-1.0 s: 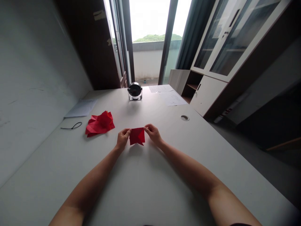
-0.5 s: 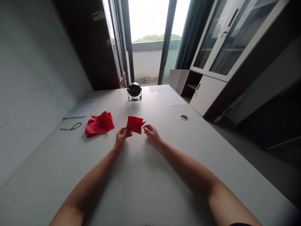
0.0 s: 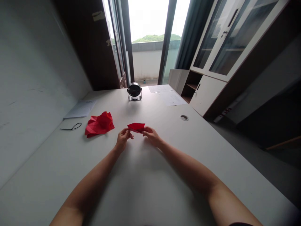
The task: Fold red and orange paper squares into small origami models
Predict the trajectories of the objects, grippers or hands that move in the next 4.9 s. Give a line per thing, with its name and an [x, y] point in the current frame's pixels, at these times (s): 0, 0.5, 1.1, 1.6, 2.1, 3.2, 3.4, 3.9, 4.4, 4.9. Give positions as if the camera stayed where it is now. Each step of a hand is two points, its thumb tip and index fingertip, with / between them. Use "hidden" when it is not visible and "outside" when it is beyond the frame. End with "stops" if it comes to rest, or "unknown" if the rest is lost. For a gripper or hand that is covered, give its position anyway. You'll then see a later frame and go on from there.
red folded origami paper: [136, 127] [136, 134] [136, 136] [137, 133] [138, 131] [136, 139] [136, 140] [135, 137] stops
left hand: [130, 130]/[131, 130] [130, 131]/[133, 132] [135, 133]/[135, 130] [133, 133]/[134, 133] [132, 132]/[133, 131] [136, 135]/[137, 134] [136, 135]/[137, 136] [133, 132]/[133, 134] [134, 133]/[134, 134] [131, 131]/[132, 134]
right hand: [143, 132]/[141, 130] [142, 133]/[140, 134] [140, 136]/[141, 133] [142, 132]/[142, 132] [143, 131]/[143, 131] [140, 135]/[141, 137] [139, 136]/[141, 138] [141, 133]/[145, 136] stops

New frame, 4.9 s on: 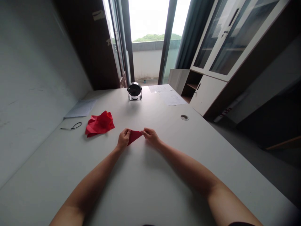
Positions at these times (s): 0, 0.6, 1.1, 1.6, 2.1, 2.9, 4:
red folded origami paper: [134, 136] [138, 135] [137, 133] [138, 133] [141, 135] [141, 139] [141, 137]
left hand: [131, 131]/[132, 133] [134, 133]/[134, 133] [134, 132]/[134, 132] [134, 132]/[134, 132] [135, 133]/[136, 133] [137, 134]/[138, 137] [133, 131]/[137, 134]

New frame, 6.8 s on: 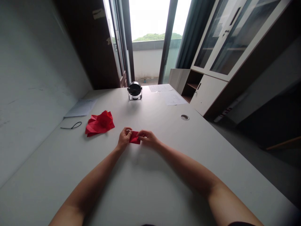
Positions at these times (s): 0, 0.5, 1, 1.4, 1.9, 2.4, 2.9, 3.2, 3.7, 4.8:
red folded origami paper: [135, 137] [136, 136] [138, 132] [138, 132] [138, 134] [139, 136] [139, 139] [138, 137] stops
left hand: [133, 131]/[132, 130] [133, 131]/[131, 131] [136, 134]/[134, 133] [135, 133]/[135, 134] [135, 133]/[136, 129] [136, 133]/[138, 132] [136, 134]/[137, 134] [134, 132]/[135, 134] [134, 133]/[136, 134] [135, 134]/[135, 139]
right hand: [139, 138]/[138, 137] [139, 136]/[139, 136] [143, 131]/[142, 130] [142, 131]/[141, 132] [142, 131]/[140, 129] [142, 132]/[140, 131] [141, 134]/[138, 133] [141, 133]/[139, 132] [141, 134]/[140, 135] [140, 135]/[139, 135]

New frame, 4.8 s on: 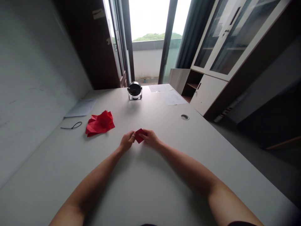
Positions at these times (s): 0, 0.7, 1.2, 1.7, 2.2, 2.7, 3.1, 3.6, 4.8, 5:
red folded origami paper: [139, 136] [142, 137] [143, 138] [139, 129] [139, 129] [137, 128] [136, 130] [137, 128] [137, 135] [137, 134]
left hand: [135, 134]/[136, 139] [137, 135]/[136, 140] [138, 136]/[138, 140] [135, 133]/[136, 134] [135, 133]/[135, 134] [135, 133]/[135, 135] [134, 133]/[134, 132] [134, 132]/[134, 132] [136, 134]/[138, 135] [135, 133]/[137, 134]

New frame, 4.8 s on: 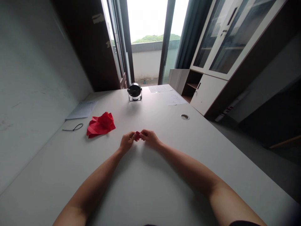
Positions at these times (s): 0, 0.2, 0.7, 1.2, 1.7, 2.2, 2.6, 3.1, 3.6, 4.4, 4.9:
red folded origami paper: [137, 136] [137, 134] [137, 137] [137, 137] [140, 134] [138, 131] [136, 129] [138, 133] [140, 133] [139, 136] [138, 135]

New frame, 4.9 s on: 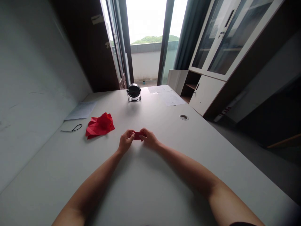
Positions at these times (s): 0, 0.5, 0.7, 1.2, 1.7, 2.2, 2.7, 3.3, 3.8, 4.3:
left hand: [135, 135]/[135, 133] [135, 135]/[136, 135] [136, 136]/[137, 136] [136, 135]/[137, 136] [130, 131]/[131, 132] [126, 130]/[126, 130] [130, 132]/[131, 132] [136, 136]/[137, 136] [136, 135]/[135, 138] [131, 132]/[131, 139]

